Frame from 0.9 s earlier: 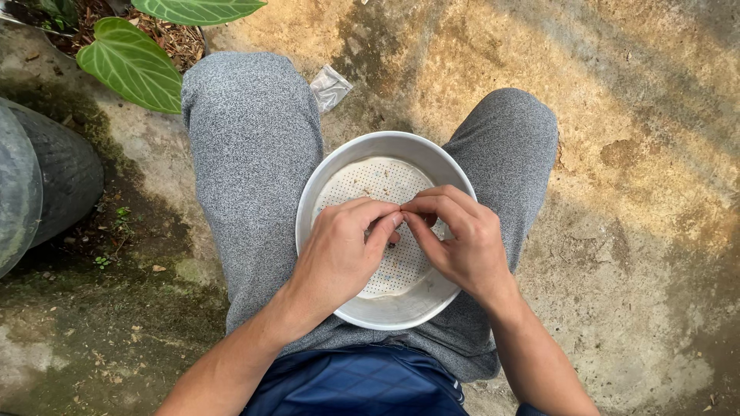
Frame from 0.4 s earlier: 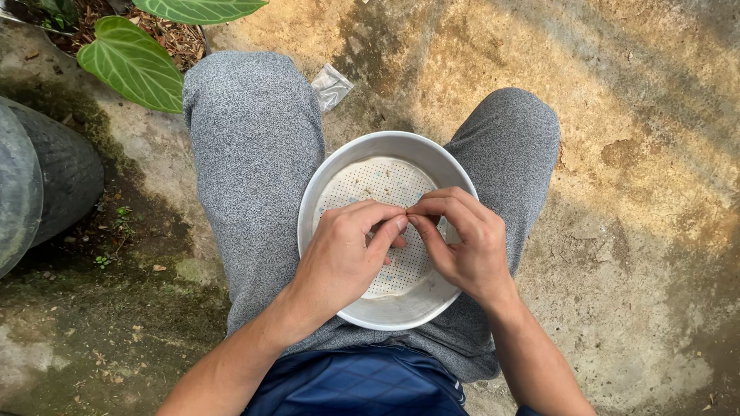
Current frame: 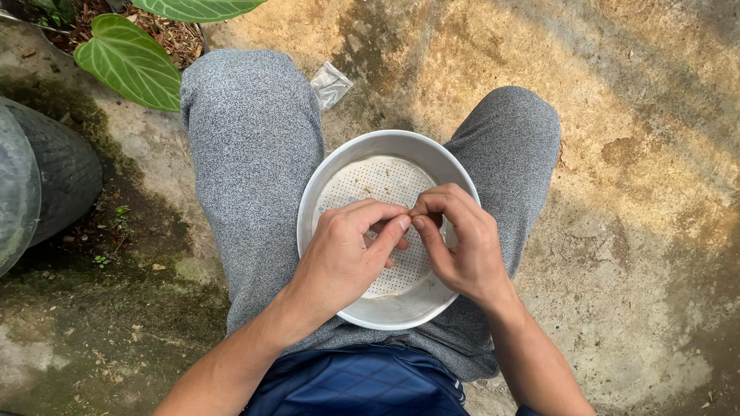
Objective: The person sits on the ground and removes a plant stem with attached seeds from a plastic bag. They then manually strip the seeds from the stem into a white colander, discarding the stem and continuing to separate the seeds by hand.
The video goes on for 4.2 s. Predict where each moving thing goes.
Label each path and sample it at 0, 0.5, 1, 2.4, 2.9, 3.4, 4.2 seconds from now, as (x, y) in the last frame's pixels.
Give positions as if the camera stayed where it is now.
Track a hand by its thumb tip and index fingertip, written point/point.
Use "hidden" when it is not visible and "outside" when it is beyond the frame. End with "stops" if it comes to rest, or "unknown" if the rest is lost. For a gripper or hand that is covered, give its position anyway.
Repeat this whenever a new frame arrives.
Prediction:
small brown seed pod piece: (409, 215) (404, 209) (391, 184) (419, 222) (421, 224) (421, 220) hidden
left hand: (407, 224)/(414, 215) (400, 219)/(403, 209) (375, 204)/(388, 187) (416, 229)/(414, 214) (409, 225)/(420, 216) (407, 229)/(416, 215) (407, 215)/(410, 199)
right hand: (415, 218)/(421, 208) (427, 223)/(433, 211) (625, 211)/(628, 203) (428, 231)/(429, 224) (435, 232)/(434, 222) (432, 229)/(434, 216) (433, 231)/(433, 223)

